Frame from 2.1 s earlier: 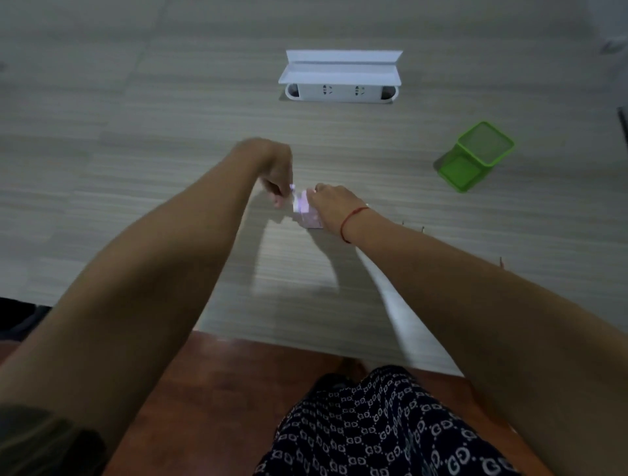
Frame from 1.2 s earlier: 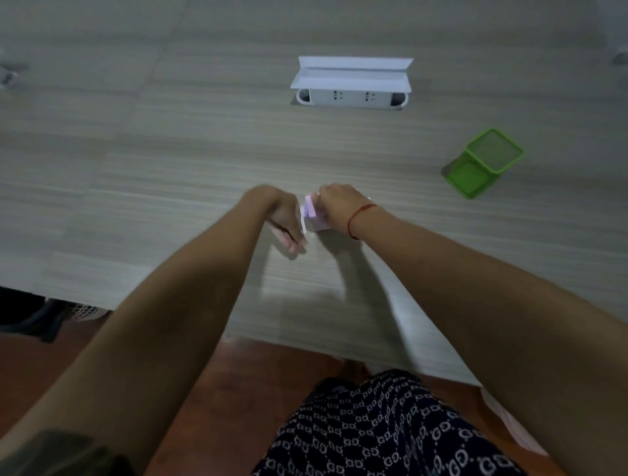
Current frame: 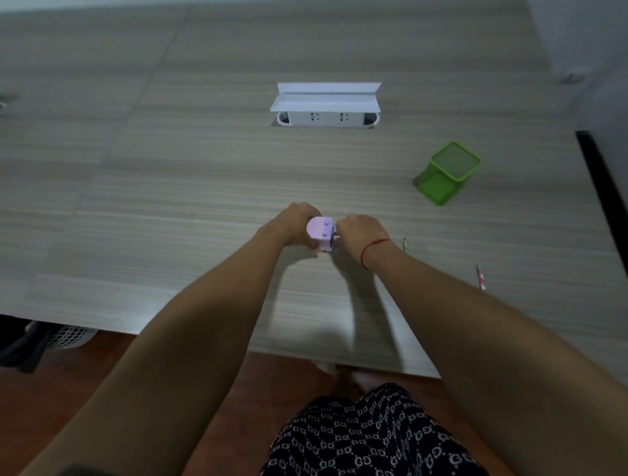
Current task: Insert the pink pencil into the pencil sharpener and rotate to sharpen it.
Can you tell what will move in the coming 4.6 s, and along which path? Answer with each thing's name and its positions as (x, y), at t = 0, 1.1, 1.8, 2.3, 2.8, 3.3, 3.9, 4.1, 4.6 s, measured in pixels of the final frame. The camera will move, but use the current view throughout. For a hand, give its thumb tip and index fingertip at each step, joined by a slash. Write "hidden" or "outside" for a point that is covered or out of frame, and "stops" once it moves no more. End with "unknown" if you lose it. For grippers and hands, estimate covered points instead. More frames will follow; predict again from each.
lilac crank pencil sharpener: (320, 232) (371, 238) (375, 242) (375, 245) (375, 246) (353, 247) stops
purple patterned pencil: (337, 237) (437, 258) (436, 267) stops
pink patterned pencil: (481, 278) (481, 278) (478, 275) (452, 320) (458, 291) (394, 256) (385, 255) (386, 253) (379, 257)
left hand: (316, 250)/(318, 231) (370, 257)/(369, 235) (374, 262)/(373, 240) (375, 263)/(374, 240) (374, 263)/(374, 239) (351, 265)/(349, 245) (354, 268)/(349, 243) (352, 268)/(349, 243) (370, 277)/(351, 247)
right hand: (347, 227)/(345, 226) (432, 270)/(437, 268) (473, 279)/(497, 285) (458, 292)/(460, 285) (454, 270)/(460, 268) (401, 262)/(397, 259) (395, 259)/(386, 257) (393, 259)/(387, 255) (378, 259)/(375, 254)

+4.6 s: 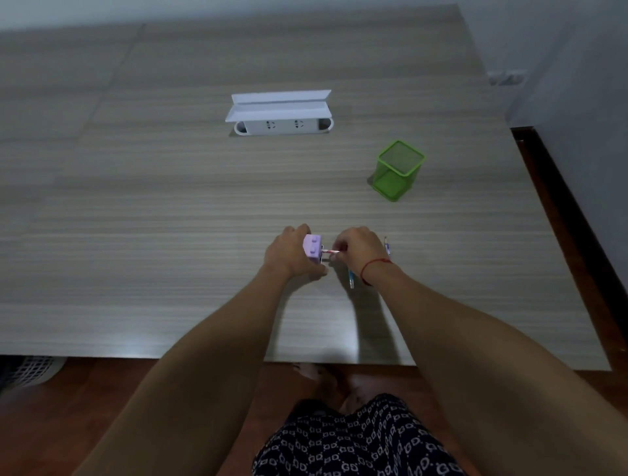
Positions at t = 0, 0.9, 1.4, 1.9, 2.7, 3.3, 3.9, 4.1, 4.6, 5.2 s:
lilac crank pencil sharpener: (313, 247) (312, 249) (310, 249) (306, 245) (293, 246) (287, 242) (285, 237) (282, 236) stops
pink patterned pencil: (332, 252) (323, 248) (324, 247) (318, 245) (314, 218) stops
left hand: (328, 274)/(309, 246) (306, 266)/(302, 242) (306, 267)/(300, 238) (303, 266)/(297, 236) (292, 265)/(283, 240) (273, 250)/(265, 248) (263, 231)/(260, 231) (261, 219)/(256, 225) (271, 275)/(264, 273) (255, 242)/(257, 238)
right hand: (335, 255)/(333, 252) (325, 245)/(325, 248) (339, 238)/(338, 238) (332, 237)/(332, 237) (304, 249)/(295, 222) (304, 250)/(293, 218) (284, 243)/(291, 217) (288, 244)/(290, 215) (284, 244)/(285, 217) (295, 244)/(284, 216)

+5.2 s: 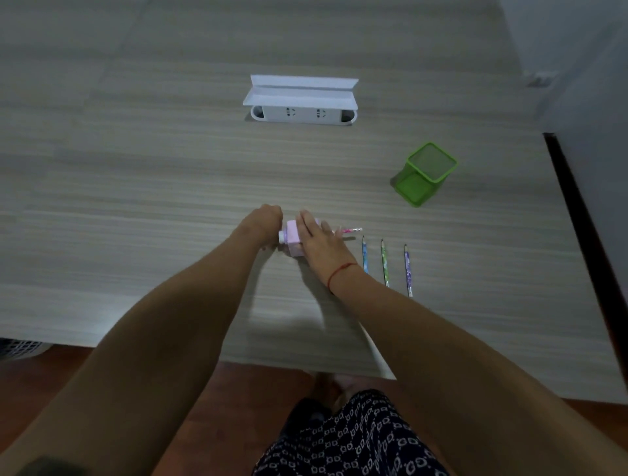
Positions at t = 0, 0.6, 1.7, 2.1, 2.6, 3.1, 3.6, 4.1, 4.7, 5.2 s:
pink patterned pencil: (350, 231) (350, 231) (350, 231) (350, 231) (317, 228) (319, 232) (316, 223) (339, 229) stops
left hand: (269, 239)/(271, 236) (266, 231)/(263, 233) (271, 247)/(265, 247) (271, 243)/(268, 242) (282, 253)/(269, 244) (294, 248)/(285, 228) (299, 251)/(284, 239) (282, 252)/(275, 243) (276, 212)/(273, 213) (272, 243)/(266, 242)
right hand: (313, 246)/(302, 214) (312, 235)/(300, 208) (308, 235)/(295, 210) (299, 234)/(294, 211) (311, 241)/(313, 214) (325, 233)/(329, 228) (326, 222)/(323, 215) (308, 239)/(298, 209) (311, 248)/(305, 231) (300, 231)/(295, 214)

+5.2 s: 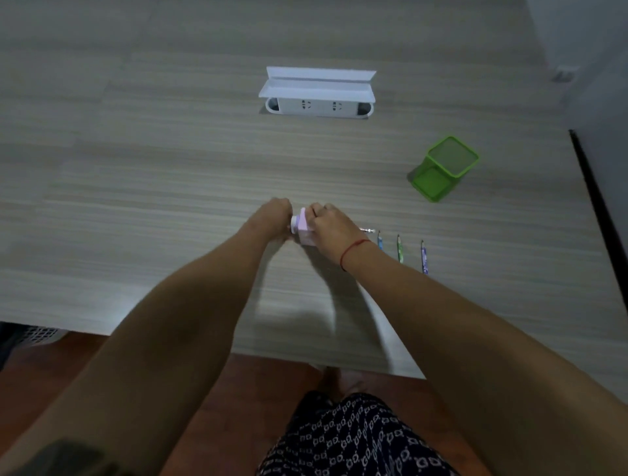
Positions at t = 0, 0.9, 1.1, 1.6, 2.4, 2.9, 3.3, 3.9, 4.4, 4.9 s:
lilac crank pencil sharpener: (305, 227) (306, 228) (303, 225) (302, 226) (302, 224) (300, 224) (299, 222) (297, 220) (296, 220) (293, 214)
left hand: (287, 237)/(281, 236) (291, 253)/(281, 248) (285, 218)/(285, 215) (288, 258)/(277, 256) (284, 239)/(281, 240) (278, 225)/(276, 226) (282, 212)/(276, 209) (276, 222)/(273, 218) (280, 238)/(274, 237) (278, 200)/(275, 202)
right hand: (316, 225)/(311, 208) (311, 221)/(312, 211) (308, 216)/(312, 207) (305, 220)/(309, 211) (304, 219)/(309, 210) (306, 221)/(305, 213) (300, 216)/(307, 209) (297, 212)/(301, 213) (300, 217)/(298, 219) (299, 215)/(298, 211)

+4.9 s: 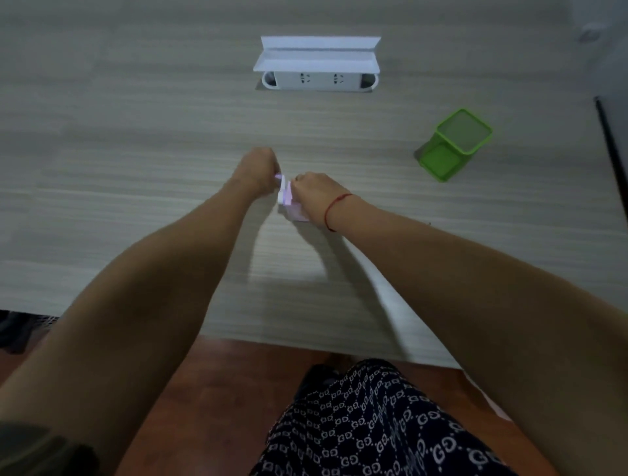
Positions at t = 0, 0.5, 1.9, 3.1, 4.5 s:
lilac crank pencil sharpener: (291, 198) (290, 206) (289, 205) (287, 203) (320, 207)
pink patterned pencil: (364, 207) (364, 207) hidden hidden (344, 212)
left hand: (276, 183)/(273, 186) (282, 240)/(275, 246) (274, 236)/(269, 236) (263, 208)/(259, 212) (307, 220)/(312, 200)
right hand: (298, 200)/(297, 196) (287, 202)/(297, 208) (291, 204)/(303, 211) (299, 202)/(301, 202) (363, 204)/(358, 203)

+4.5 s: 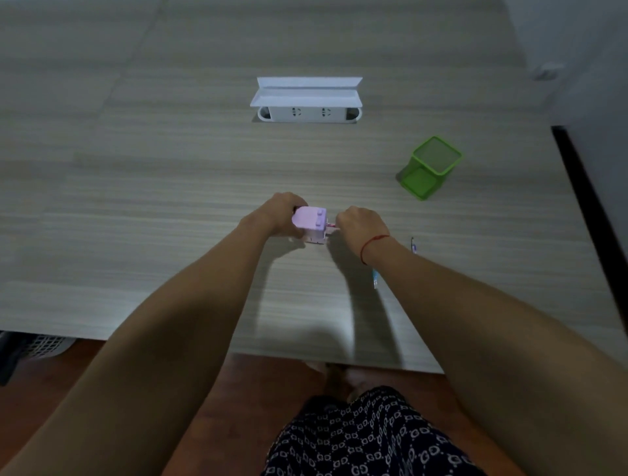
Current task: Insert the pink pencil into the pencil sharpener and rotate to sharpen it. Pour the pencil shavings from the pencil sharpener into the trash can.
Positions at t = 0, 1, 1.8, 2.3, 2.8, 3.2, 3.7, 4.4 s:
lilac crank pencil sharpener: (311, 222) (355, 229) (305, 230) (301, 228) (298, 228) (300, 235) hidden hidden
pink patterned pencil: (333, 226) (438, 246) (420, 263) stops
clear pink shavings drawer: (316, 238) (356, 245) (309, 246) (309, 244) (339, 232) (350, 196) (502, 175) outside
left hand: (300, 235)/(304, 217) (347, 246)/(348, 224) (300, 248)/(297, 224) (298, 247)/(297, 226) (305, 251)/(289, 201) (336, 210)/(332, 174) (489, 189)/(487, 173) outside
right hand: (350, 218)/(347, 218) (444, 262)/(448, 255) (334, 259)/(344, 232) (303, 253)/(308, 227) (338, 250)/(345, 228) (348, 214)/(358, 195) (486, 193)/(509, 179) outside

